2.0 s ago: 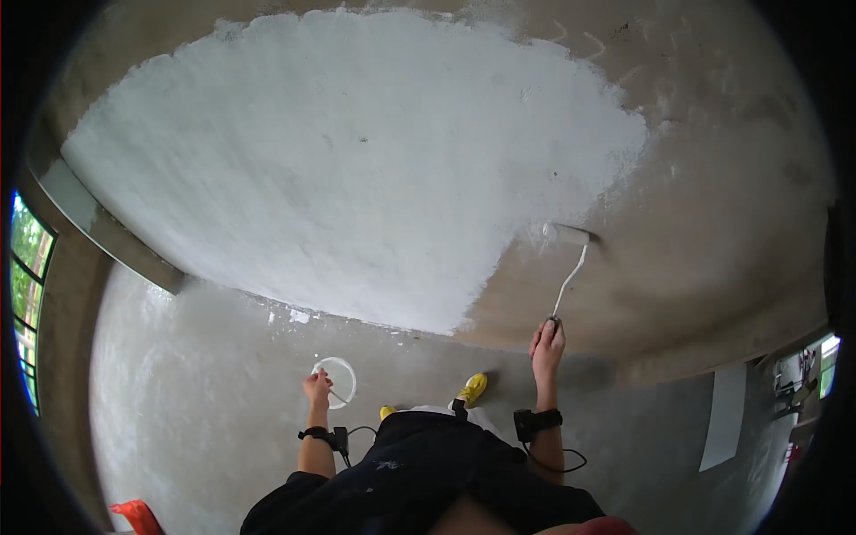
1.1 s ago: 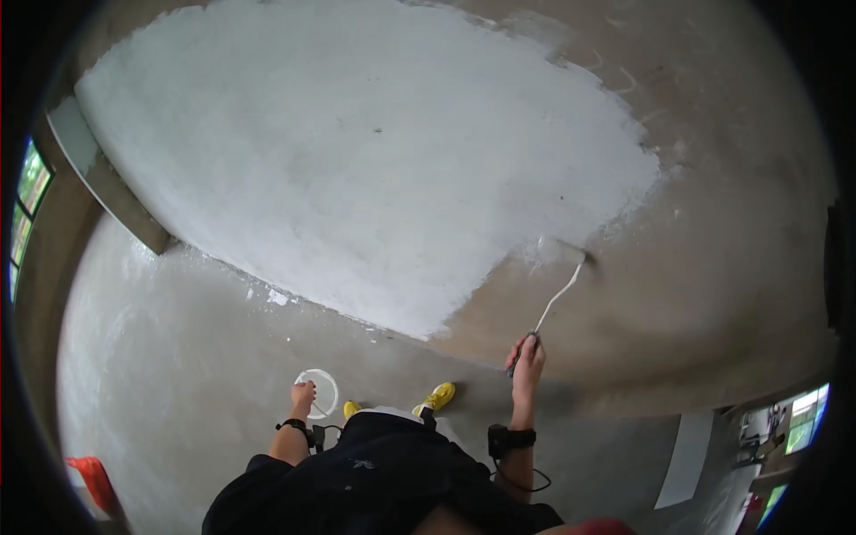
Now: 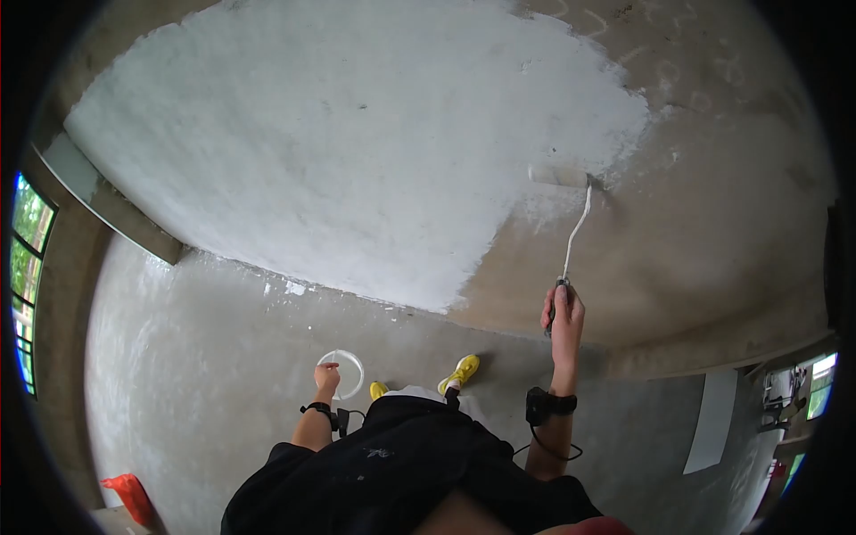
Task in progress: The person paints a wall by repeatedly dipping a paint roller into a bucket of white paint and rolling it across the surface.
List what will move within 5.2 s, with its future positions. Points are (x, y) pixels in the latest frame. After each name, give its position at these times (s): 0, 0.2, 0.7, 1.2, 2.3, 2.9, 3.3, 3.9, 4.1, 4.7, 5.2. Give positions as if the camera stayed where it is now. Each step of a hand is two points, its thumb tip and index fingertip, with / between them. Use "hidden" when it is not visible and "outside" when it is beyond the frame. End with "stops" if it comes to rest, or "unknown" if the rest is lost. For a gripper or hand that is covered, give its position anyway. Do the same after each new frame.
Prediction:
paint roller: (576, 229) (570, 244) (574, 235) (573, 230) (572, 225) (572, 219) (527, 261) (582, 210) (551, 240) (545, 235) (534, 246)
white paint bucket: (340, 374) (341, 381) (327, 390) (323, 373) (339, 372) (333, 389) (338, 366) (342, 378) stops
left hand: (332, 367)/(336, 363) (332, 372)/(337, 368) (321, 386)/(325, 380) (314, 369)/(317, 363) (329, 361)/(326, 358) (325, 379)/(325, 378) (331, 367)/(327, 365) stops
right hand: (561, 285)/(552, 296) (551, 308)/(545, 307) (548, 293)/(534, 305) (549, 279)/(535, 296) (545, 281)/(531, 299) (549, 275)/(537, 295) (508, 304)/(497, 321) (556, 262)/(540, 284) (525, 285)/(512, 304) (527, 284)/(517, 306) (513, 291)/(501, 310)

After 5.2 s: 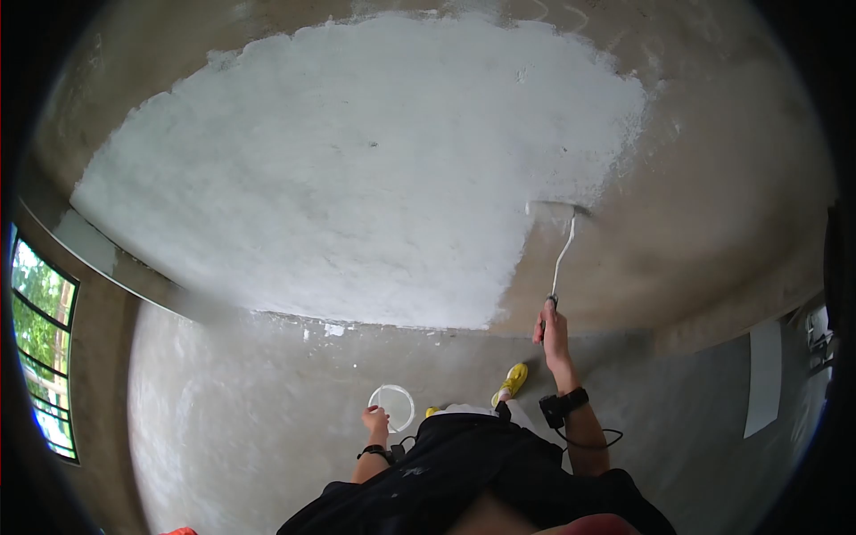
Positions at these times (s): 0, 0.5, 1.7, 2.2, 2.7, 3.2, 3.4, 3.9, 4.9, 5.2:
paint roller: (563, 251) (562, 259) (583, 223) (556, 275) (585, 223) (551, 276) (547, 281) (543, 280) (563, 245) (574, 239)
white paint bucket: (391, 408) (388, 416) (392, 410) (393, 414) (391, 410) (390, 411) (389, 413) (383, 376) (554, 321) (555, 308)
left hand: (382, 408)/(377, 405) (381, 412)/(377, 409) (383, 407)/(380, 405) (384, 408)/(380, 406) (381, 406)/(379, 404) (381, 408)/(380, 407) (382, 399)/(381, 397) (386, 378)/(385, 375) (547, 312)/(544, 290) (529, 299)/(529, 301)
right hand: (550, 300)/(542, 321) (553, 304)/(543, 329) (575, 275)/(562, 301) (547, 314)/(539, 335) (567, 272)/(555, 298) (546, 313)/(538, 337) (549, 314)/(542, 339) (548, 315)/(542, 340) (575, 281)/(553, 308) (582, 277)/(567, 306)

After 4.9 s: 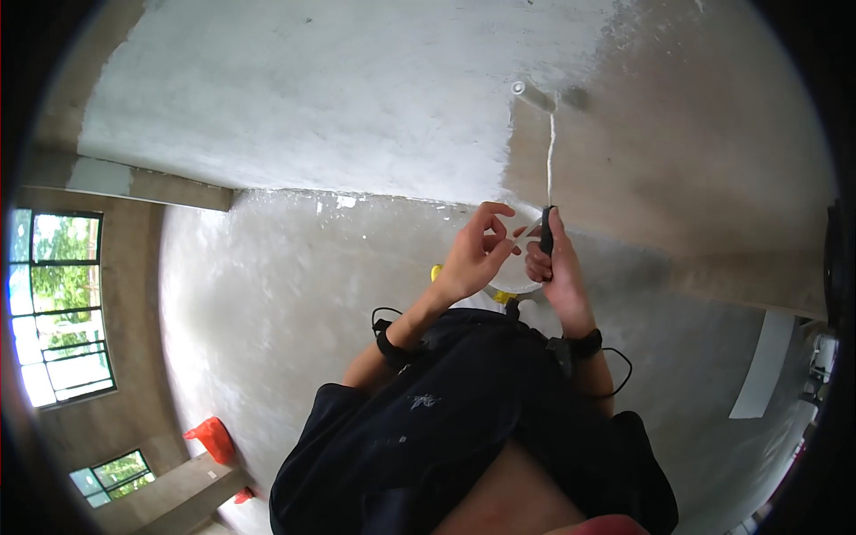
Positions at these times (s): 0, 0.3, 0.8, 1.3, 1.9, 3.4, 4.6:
paint roller: (550, 158) (569, 152) (571, 146) (569, 146) (578, 154) (581, 107) (587, 156)
white paint bucket: (515, 257) (525, 238) (526, 228) (527, 231) (534, 238) (519, 184) (554, 236)
left hand: (507, 244)/(509, 214) (490, 220)/(493, 221) (470, 240)/(444, 175) (349, 208)/(406, 141) (233, 417)/(291, 389) (160, 480)/outside (409, 272)/(407, 256)
right hand: (556, 210)/(522, 237) (569, 207)/(542, 238) (571, 206)/(550, 238) (573, 207)/(558, 242) (584, 210)/(568, 247) (566, 170)/(551, 204) (577, 214)/(565, 242)

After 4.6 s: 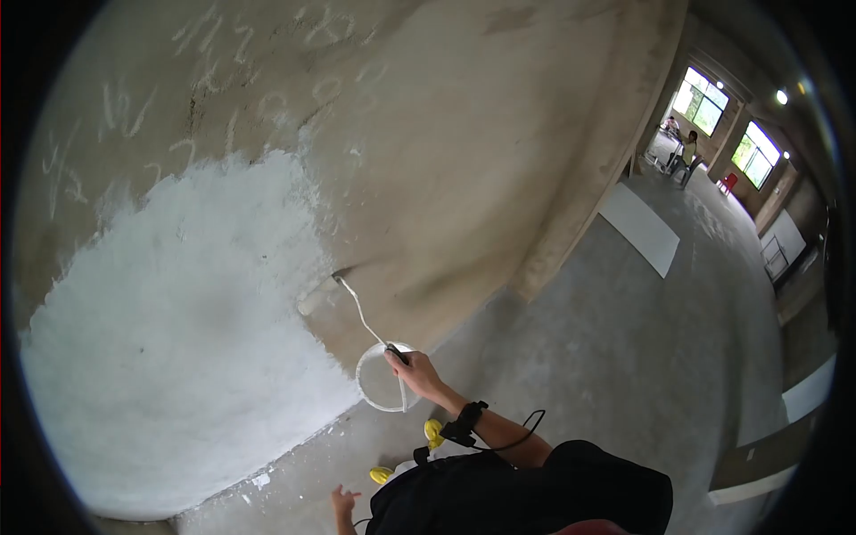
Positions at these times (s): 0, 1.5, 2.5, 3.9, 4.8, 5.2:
paint roller: (361, 316) (363, 304) (377, 296) (393, 296) (386, 298) (368, 297)
white paint bucket: (389, 377) (374, 375) (387, 374) (402, 363) (396, 373) (381, 368)
right hand: (387, 353)/(400, 373) (394, 342)/(411, 361) (409, 333)/(424, 354) (420, 336)/(432, 358) (415, 341)/(427, 363) (398, 339)/(414, 362)

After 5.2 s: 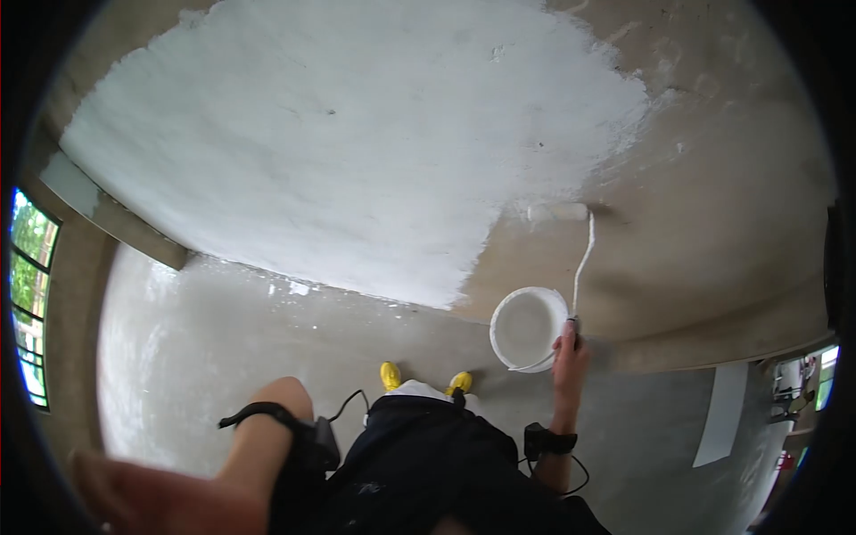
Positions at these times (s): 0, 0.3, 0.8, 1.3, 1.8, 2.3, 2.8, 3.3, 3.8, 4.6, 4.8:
paint roller: (580, 266) (577, 266) (593, 247) (579, 234) (578, 241) (582, 242) (582, 242) (580, 235) stops
white paint bucket: (531, 329) (523, 313) (530, 319) (514, 311) (518, 317) (515, 318) (518, 318) (511, 313) (508, 302) stops
right hand: (570, 324)/(558, 351) (566, 315)/(555, 343) (577, 306)/(560, 336) (567, 297)/(552, 327) (566, 300)/(550, 329) (567, 304)/(551, 334) (569, 303)/(552, 332) (565, 298)/(546, 327) (561, 286)/(542, 316) (562, 292)/(546, 322) (564, 293)/(547, 323)

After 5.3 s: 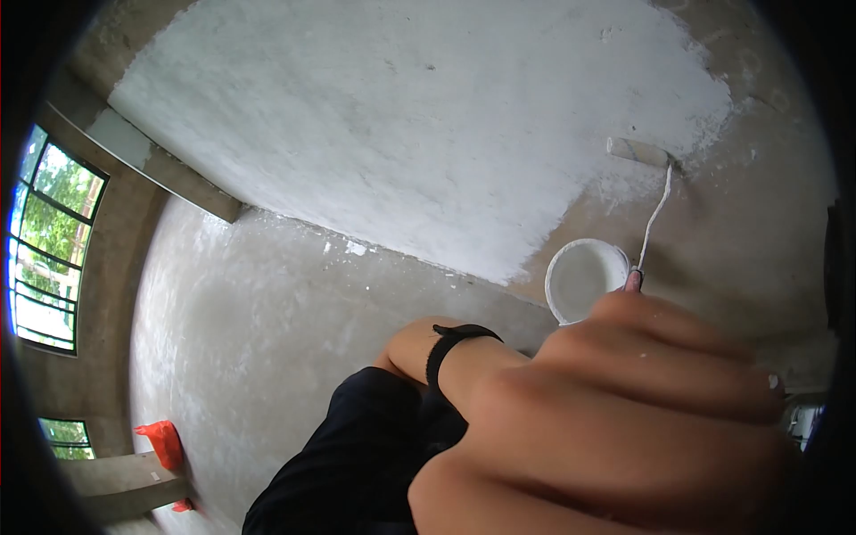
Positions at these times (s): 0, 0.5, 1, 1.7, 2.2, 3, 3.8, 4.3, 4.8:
left hand: (678, 499)/(684, 487) (676, 493)/(676, 493) (664, 494)/(665, 502) (660, 492)/(652, 517) (657, 484)/(647, 517) (633, 495)/(615, 521) outside outside/(367, 525) (223, 514)/(281, 500)

